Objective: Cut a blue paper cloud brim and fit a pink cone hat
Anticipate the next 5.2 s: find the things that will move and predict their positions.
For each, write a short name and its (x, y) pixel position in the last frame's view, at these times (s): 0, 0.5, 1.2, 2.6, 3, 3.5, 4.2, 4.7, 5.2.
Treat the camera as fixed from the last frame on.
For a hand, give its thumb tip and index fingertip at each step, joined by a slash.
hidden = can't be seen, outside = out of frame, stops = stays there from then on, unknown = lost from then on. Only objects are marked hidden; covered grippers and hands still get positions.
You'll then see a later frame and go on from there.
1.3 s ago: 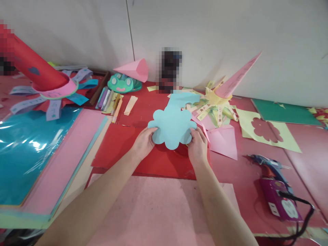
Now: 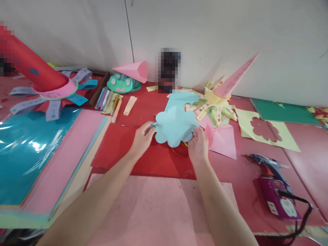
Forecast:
light blue paper cloud: (175, 127) (176, 134) (176, 135) (172, 128) (172, 128) (172, 127) (171, 118) (173, 122) (175, 124)
left hand: (155, 128)/(159, 128) (157, 127)/(160, 124) (157, 129)/(162, 129) (167, 130)/(166, 130) (167, 129)/(166, 130) (165, 127)/(164, 130) (159, 123)/(162, 128) (165, 128)/(164, 127) (166, 130)/(165, 131)
right hand: (195, 127)/(194, 130) (196, 127)/(193, 127) (196, 126)/(194, 127) (181, 128)/(193, 115) (180, 129)/(192, 117) (184, 127)/(191, 118) (185, 127)/(185, 130) (185, 128)/(183, 128) (188, 128)/(184, 128)

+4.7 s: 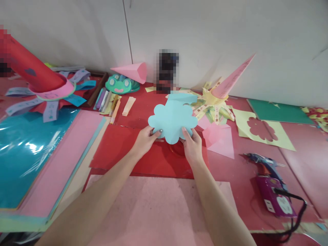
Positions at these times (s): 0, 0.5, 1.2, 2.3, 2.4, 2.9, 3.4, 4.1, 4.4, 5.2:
light blue paper cloud: (172, 122) (174, 124) (174, 130) (165, 128) (165, 129) (165, 124) (165, 124) (164, 129) (165, 125) (153, 118)
red and yellow handled scissors: (175, 144) (175, 144) (175, 144) (175, 144) (175, 144) (175, 144) (175, 144) (175, 144) (175, 144) (173, 136)
left hand: (164, 129)/(163, 127) (165, 130)/(164, 131) (162, 129)/(168, 130) (170, 137)/(168, 143) (170, 135)/(167, 145) (152, 123)/(160, 135) (148, 123)/(157, 128) (168, 135)/(164, 143) (165, 130)/(165, 141) (155, 125)/(155, 124)
right hand: (184, 128)/(181, 129) (186, 128)/(183, 129) (175, 131)/(176, 128) (172, 134)/(173, 141) (170, 135)/(172, 143) (176, 130)/(176, 138) (177, 130)/(176, 138) (171, 134)/(172, 138) (175, 130)/(172, 137) (179, 146)/(178, 135)

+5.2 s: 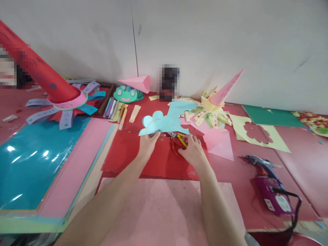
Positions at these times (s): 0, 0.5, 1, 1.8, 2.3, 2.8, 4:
light blue paper cloud: (159, 124) (155, 123) (149, 120) (160, 103) (154, 89) hidden (176, 105)
red and yellow handled scissors: (178, 139) (185, 137) (197, 132) (197, 135) (186, 142) (194, 138) (194, 137)
light blue paper offcut sheet: (179, 111) (182, 118) (187, 131) stops
left hand: (161, 130)/(161, 129) (161, 128)/(158, 127) (154, 125)/(157, 129) (168, 112)/(173, 124) (161, 97)/(168, 105) unknown

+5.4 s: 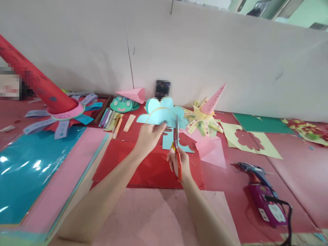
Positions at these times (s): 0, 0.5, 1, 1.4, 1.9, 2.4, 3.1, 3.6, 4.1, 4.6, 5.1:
light blue paper cloud: (161, 113) (162, 112) (166, 117) (166, 118) (166, 118) (166, 117) (165, 115) (166, 113) (171, 115) (175, 121) (174, 119)
left hand: (167, 122)/(167, 126) (167, 120)/(168, 128) (171, 127)/(170, 133) (171, 128)/(170, 135) (171, 128)/(170, 135) (171, 126)/(169, 135) (169, 126)/(168, 134) (166, 123)/(165, 132) (166, 124)/(163, 132) (171, 129)/(167, 139) (170, 128)/(166, 137)
right hand: (168, 147)/(171, 158) (168, 148)/(170, 158) (173, 147)/(168, 153) (173, 147)/(169, 154) (173, 146)/(170, 155) (172, 147)/(170, 157) (172, 147)/(170, 157) (171, 147)/(169, 158) (172, 149)/(167, 156) (175, 147)/(170, 152) (175, 147)/(171, 154)

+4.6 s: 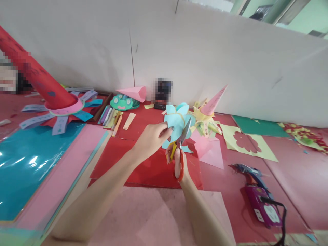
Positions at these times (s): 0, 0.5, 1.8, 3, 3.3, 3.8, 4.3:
light blue paper cloud: (176, 120) (175, 119) (171, 114) (175, 122) (173, 123) (171, 121) (171, 120)
left hand: (172, 129)/(167, 138) (171, 127)/(166, 137) (165, 121)/(157, 130) (167, 127)/(157, 134) (165, 126)/(154, 132) (163, 124)/(154, 131) (161, 122)/(157, 130)

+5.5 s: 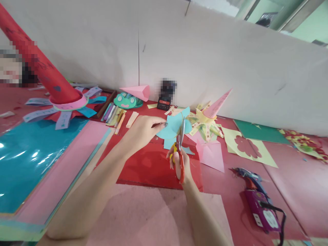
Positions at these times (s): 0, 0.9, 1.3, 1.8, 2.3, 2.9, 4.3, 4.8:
left hand: (167, 124)/(164, 132) (169, 130)/(168, 135) (169, 128)/(168, 133) (169, 129)/(168, 134) (169, 129)/(167, 135) (166, 126)/(166, 130) stops

